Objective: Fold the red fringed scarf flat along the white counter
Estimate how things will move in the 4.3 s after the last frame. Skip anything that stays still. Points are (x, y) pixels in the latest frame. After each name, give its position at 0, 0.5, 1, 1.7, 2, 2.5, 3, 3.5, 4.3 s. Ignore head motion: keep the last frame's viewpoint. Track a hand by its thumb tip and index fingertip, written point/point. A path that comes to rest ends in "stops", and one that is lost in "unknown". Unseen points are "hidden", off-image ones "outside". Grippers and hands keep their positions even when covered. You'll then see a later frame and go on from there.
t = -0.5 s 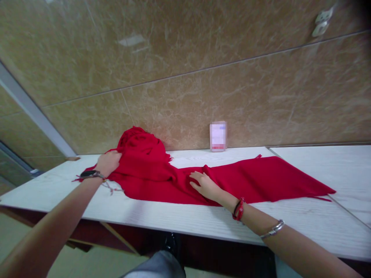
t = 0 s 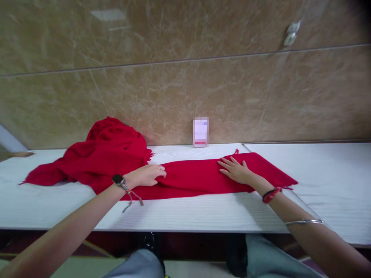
red fringed scarf: (173, 178) (176, 172) (177, 172) (176, 171) (173, 172) (174, 173) (176, 172) (178, 171) (180, 166)
left hand: (157, 180)/(164, 183) (157, 177)/(169, 175) (194, 180)/(196, 169) (198, 173)/(196, 162) (199, 173)/(194, 161) (189, 169)/(185, 160) (188, 168)/(184, 159) (198, 177)/(196, 165) (191, 179)/(211, 179)
right hand: (222, 171)/(217, 164) (238, 165)/(235, 156) (211, 185)/(204, 174) (243, 165)/(237, 159) (260, 159)/(256, 153) (203, 169)/(201, 161) (280, 164)/(276, 159) (218, 178)/(214, 167) (257, 188)/(240, 176)

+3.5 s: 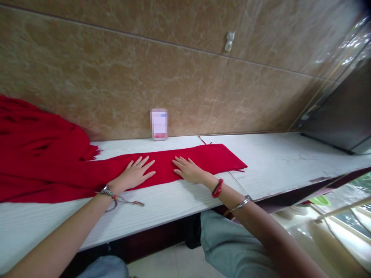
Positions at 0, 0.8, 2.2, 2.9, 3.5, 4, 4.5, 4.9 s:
red fringed scarf: (130, 170) (132, 165) (136, 165) (139, 174) (139, 174) (140, 172) (134, 173) (129, 176)
left hand: (154, 173)/(154, 161) (145, 177)/(166, 173) (160, 180)/(157, 180) (141, 167)/(139, 160) (139, 167)/(138, 159) (140, 168)/(136, 159) (96, 159)/(100, 161) (83, 174)/(91, 168)
right hand: (174, 171)/(171, 161) (204, 175)/(192, 167) (183, 176)/(183, 178) unknown

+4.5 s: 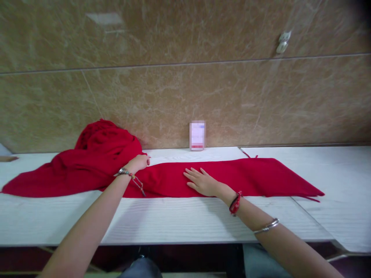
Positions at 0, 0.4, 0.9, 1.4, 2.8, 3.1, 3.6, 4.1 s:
left hand: (149, 163)/(151, 165) (140, 174)/(145, 170) (138, 175)/(141, 176) (137, 156)/(138, 158) (170, 183)/(169, 172) (175, 172)/(174, 165) (183, 172)/(183, 165) (182, 172)/(183, 164)
right hand: (188, 182)/(184, 171) (189, 185)/(183, 175) (188, 184)/(183, 175) (188, 184)/(183, 175) (188, 184)/(184, 174) (188, 182)/(185, 171) (208, 175)/(205, 169) (230, 167)/(226, 161)

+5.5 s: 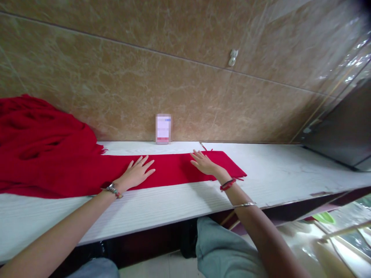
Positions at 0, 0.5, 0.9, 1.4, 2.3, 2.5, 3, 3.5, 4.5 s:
red fringed scarf: (136, 171) (135, 171) (133, 171) (135, 174) (140, 173) (140, 173) (142, 169) (174, 144) (169, 161)
left hand: (153, 170)/(153, 161) (152, 171)/(153, 162) (152, 171)/(153, 162) (154, 167)/(155, 160) (157, 158)/(154, 159) (158, 158)/(155, 158) (159, 151)/(156, 153) (194, 120)/(192, 121) (222, 147)/(220, 149)

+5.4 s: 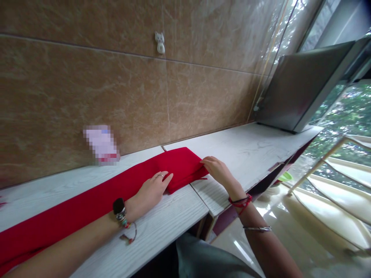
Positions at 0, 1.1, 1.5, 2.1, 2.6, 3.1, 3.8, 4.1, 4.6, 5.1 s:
red fringed scarf: (96, 202) (92, 207) (91, 206) (91, 206) (91, 207) (91, 208) (98, 206) (103, 205) (103, 206) (84, 212)
left hand: (158, 186)/(173, 173) (157, 183)/(169, 176) (160, 189)/(176, 181) (170, 184)/(177, 184) (183, 178)/(185, 178) (173, 180)/(181, 177) (173, 165)/(168, 157) (169, 167)/(165, 159) (164, 169)/(162, 160) (120, 204)/(122, 188)
right hand: (204, 164)/(198, 165) (206, 166)/(202, 167) (208, 167)/(203, 167) (206, 165)/(204, 162) (205, 166)/(204, 162) (204, 167)/(201, 161) (178, 156)/(176, 150) (181, 159)/(178, 154) (171, 166)/(170, 160) (156, 170)/(153, 163)

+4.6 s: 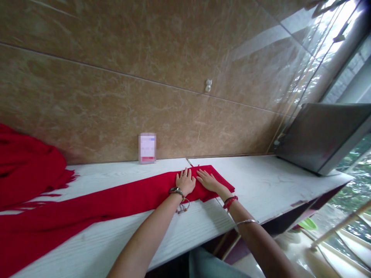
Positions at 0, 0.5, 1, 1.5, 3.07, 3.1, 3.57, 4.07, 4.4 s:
red fringed scarf: (139, 196) (132, 196) (124, 203) (124, 199) (125, 202) (125, 202) (121, 203) (125, 200) (130, 200)
left hand: (194, 178)/(191, 170) (163, 197)/(161, 185) (61, 236)/(89, 212) (84, 219)/(94, 208) (6, 210)/(13, 214) (5, 208)/(12, 212) (3, 216)/(22, 200) outside outside
right hand: (198, 177)/(196, 171) (189, 177)/(185, 170) (146, 213)/(127, 207) (148, 196)/(140, 195) (143, 209)/(139, 208) (142, 210)/(138, 208) (133, 217)/(126, 214) (138, 203)/(134, 209) (139, 206)/(132, 207)

